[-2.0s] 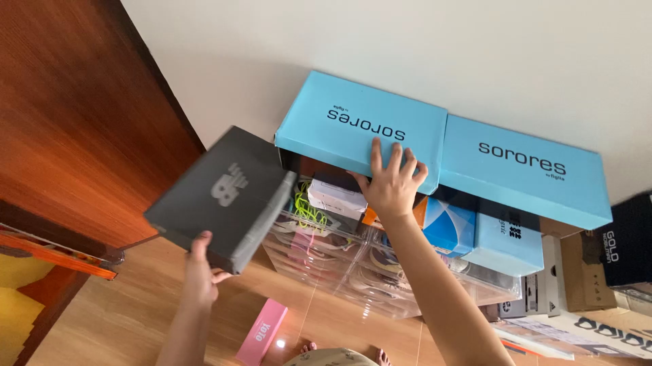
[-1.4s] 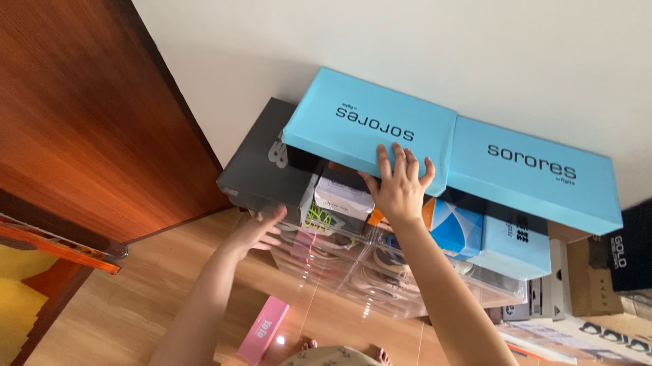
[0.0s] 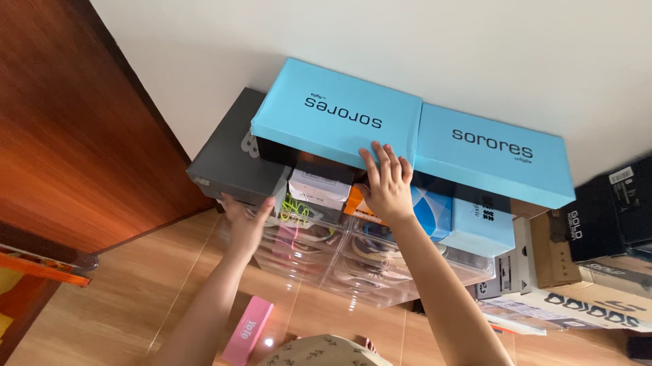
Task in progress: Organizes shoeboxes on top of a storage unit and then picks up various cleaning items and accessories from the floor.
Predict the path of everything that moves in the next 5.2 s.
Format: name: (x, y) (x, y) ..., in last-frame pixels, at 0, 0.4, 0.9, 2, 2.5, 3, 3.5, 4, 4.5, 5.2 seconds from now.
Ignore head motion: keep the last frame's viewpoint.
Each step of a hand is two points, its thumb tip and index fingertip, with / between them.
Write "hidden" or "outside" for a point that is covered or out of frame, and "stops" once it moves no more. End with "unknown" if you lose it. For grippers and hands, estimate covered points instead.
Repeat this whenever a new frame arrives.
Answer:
dark gray New Balance shoebox: (236, 155) (249, 153) (249, 153) (249, 153) (250, 174) (206, 188) (111, 234) (132, 218) (142, 217) (338, 140)
blue Sorores shoebox: (338, 117) (352, 120) (351, 127) (425, 161) (445, 185) stops
blue Sorores shoebox: (493, 156) (493, 156) (506, 173) (638, 243) (481, 194) (332, 208) (266, 165) (261, 177) (269, 177) (244, 210)
left hand: (267, 198)/(223, 193) (295, 187)/(255, 166) (345, 146)/(341, 163) (426, 182)/(391, 202) (248, 205)/(203, 214) (205, 224)/(217, 222) (129, 269)/(155, 263) (143, 257)/(165, 255) (148, 268)/(166, 264) (252, 230)/(238, 217)
right hand: (357, 186)/(364, 151) (399, 200)/(434, 175) (493, 186)/(459, 198) outside (542, 241)/(531, 234) (386, 219)/(370, 207) (290, 171)/(311, 173) (270, 229)/(243, 198) (282, 230)/(265, 198) (368, 196)/(388, 168)

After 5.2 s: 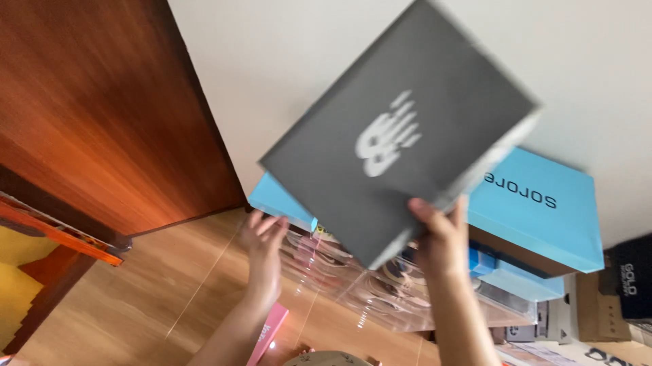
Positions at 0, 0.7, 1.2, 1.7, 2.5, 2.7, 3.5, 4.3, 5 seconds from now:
dark gray New Balance shoebox: (399, 137) (334, 173) (279, 145) (281, 148) (280, 137) (280, 137) (232, 160) (257, 109) (274, 111)
blue Sorores shoebox: (280, 201) (188, 148) (38, 188) (111, 153) (508, 148) (514, 148) stops
left hand: (281, 224)/(264, 208) (185, 209)/(186, 204) (55, 256)/(66, 251) (100, 229)/(105, 218) (416, 148)/(403, 172) (350, 163)/(336, 152) (166, 151)/(184, 157) (204, 79)/(220, 91) (216, 89)/(227, 99)
right hand: (416, 205)/(438, 177) (379, 205)/(381, 187) (294, 155)/(332, 147) (268, 206)/(255, 164) (496, 200)/(580, 188) (491, 231)/(538, 228) (327, 235)/(320, 213) (567, 318)/(559, 304) (568, 292)/(559, 284)

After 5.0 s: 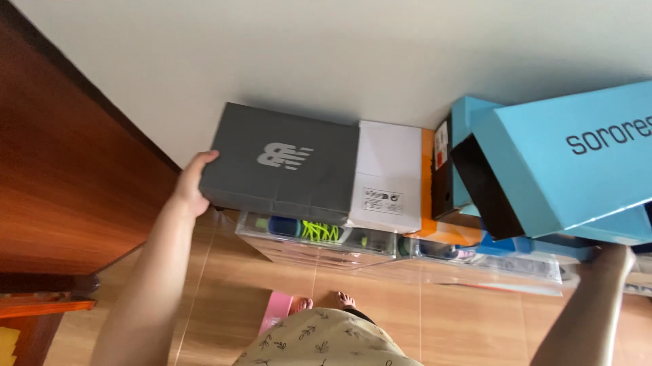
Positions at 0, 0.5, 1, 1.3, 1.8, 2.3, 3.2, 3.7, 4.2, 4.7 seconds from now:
dark gray New Balance shoebox: (282, 163) (274, 167) (271, 170) (259, 160) (261, 161) (306, 184) stops
blue Sorores shoebox: (570, 219) (570, 219) (570, 219) (570, 219) (570, 219) (570, 219) (570, 219) (570, 219) (522, 217) (517, 214)
blue Sorores shoebox: (570, 158) (570, 158) (570, 158) (570, 158) (570, 158) (570, 158) (570, 158) (570, 158) (588, 132) (570, 133)
small white shoebox: (387, 176) (387, 176) (380, 176) (377, 167) (331, 144) (333, 179) (330, 105) (316, 130) stops
left hand: (211, 154)/(223, 157) (210, 164)/(219, 166) (204, 163)/(214, 165) (193, 151)/(207, 157) (254, 131)/(264, 137) (243, 108)/(263, 112) (275, 89)/(259, 80) (478, 278)/(470, 189) (493, 229)/(467, 120) (477, 223)/(462, 152)
right hand: (615, 229)/(603, 223) (623, 265)/(624, 265) (396, 212)/(376, 223) (377, 190)/(369, 192) (372, 197)/(359, 192) (392, 197)/(378, 198) (355, 173)/(384, 165) (536, 237)/outside (570, 248)/(647, 188) (579, 250)/(629, 177)

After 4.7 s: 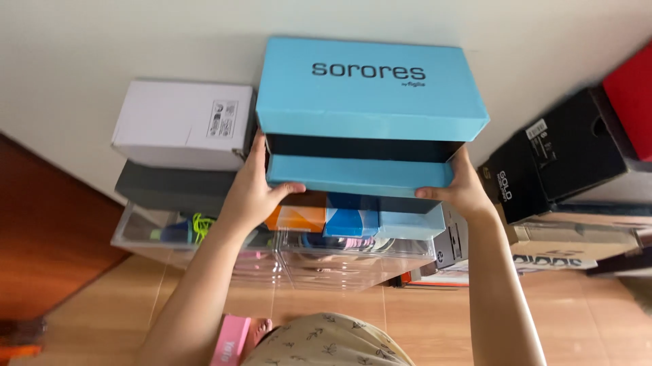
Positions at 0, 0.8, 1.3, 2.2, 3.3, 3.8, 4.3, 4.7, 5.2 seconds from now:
dark gray New Balance shoebox: (175, 185) (175, 185) (175, 185) (197, 215) (160, 189) (157, 190) (142, 189) (195, 185) (204, 187)
blue Sorores shoebox: (369, 91) (346, 93) stops
small white shoebox: (186, 122) (186, 122) (200, 152) (211, 162) (176, 133) (175, 133) (168, 132) (211, 130) (219, 137)
left hand: (303, 185)/(268, 120) (189, 161)/(132, 137) (223, 151)/(200, 121) (146, 150)/(138, 158) (145, 196)/(113, 158) (157, 192)/(127, 169) (100, 144)/(114, 133) (148, 123)/(151, 113) (148, 137)/(162, 123)
right hand: (413, 198)/(447, 127) (403, 181)/(471, 136) (285, 250)/(272, 233) (236, 235)/(269, 220) (212, 189)/(178, 152) (204, 190)/(178, 155) (191, 212)/(178, 192) (221, 210)/(236, 201) (225, 207)/(239, 206)

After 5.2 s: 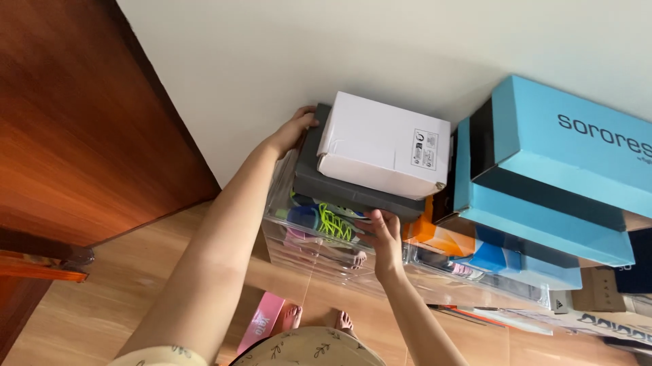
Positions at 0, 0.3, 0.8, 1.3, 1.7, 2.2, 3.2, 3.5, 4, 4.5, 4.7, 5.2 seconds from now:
dark gray New Balance shoebox: (351, 185) (346, 204) (302, 235) (323, 242) (328, 249) (315, 204) (344, 195) (335, 189) (343, 191) (317, 178) stops
small white shoebox: (387, 144) (372, 164) (353, 178) (323, 174) (333, 183) (338, 151) (378, 149) (355, 135) (374, 143) (372, 135) stops
left hand: (314, 120)/(316, 108) (294, 139)/(291, 136) (269, 172)/(275, 174) (319, 288)/(310, 285) (265, 130)/(265, 123) (293, 126)/(286, 124) (306, 218)/(308, 138) (307, 207)/(294, 142) (309, 210)/(305, 136) (367, 221)/(352, 172) (413, 267)/(426, 231) (462, 304)/(464, 277)
right hand: (378, 213)/(376, 212) (392, 218)/(382, 219) (390, 205)/(386, 207) (385, 143)/(368, 163) (387, 259)/(376, 272) (392, 208)/(390, 208) (374, 232)/(435, 193) (369, 231)/(415, 181) (368, 230)/(424, 196) (486, 268)/(544, 278) (514, 273)/(581, 274) (579, 352)/(600, 339)

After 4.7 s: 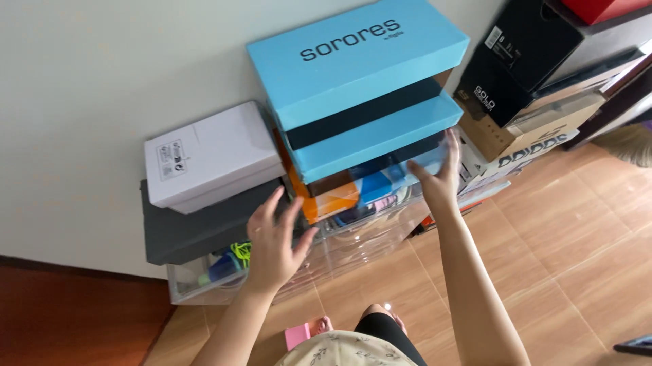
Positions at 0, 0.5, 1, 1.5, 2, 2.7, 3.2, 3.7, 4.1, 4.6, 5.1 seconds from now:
pink YoTo box: (297, 336) (297, 336) (297, 336) (297, 336) (297, 336) (297, 336) (297, 336) (297, 336) (297, 336) outside outside
left hand: (317, 229)/(295, 197) (386, 222)/(365, 202) (467, 307)/(439, 273) (455, 294)/(407, 288) (448, 339)/(404, 347) outside outside outside outside outside unknown
right hand: (409, 166)/(448, 129) (511, 180)/(519, 158) (527, 188)/(530, 169) (507, 198)/(487, 177) (498, 228)/(468, 210) (468, 356)/(423, 328) outside outside outside outside outside

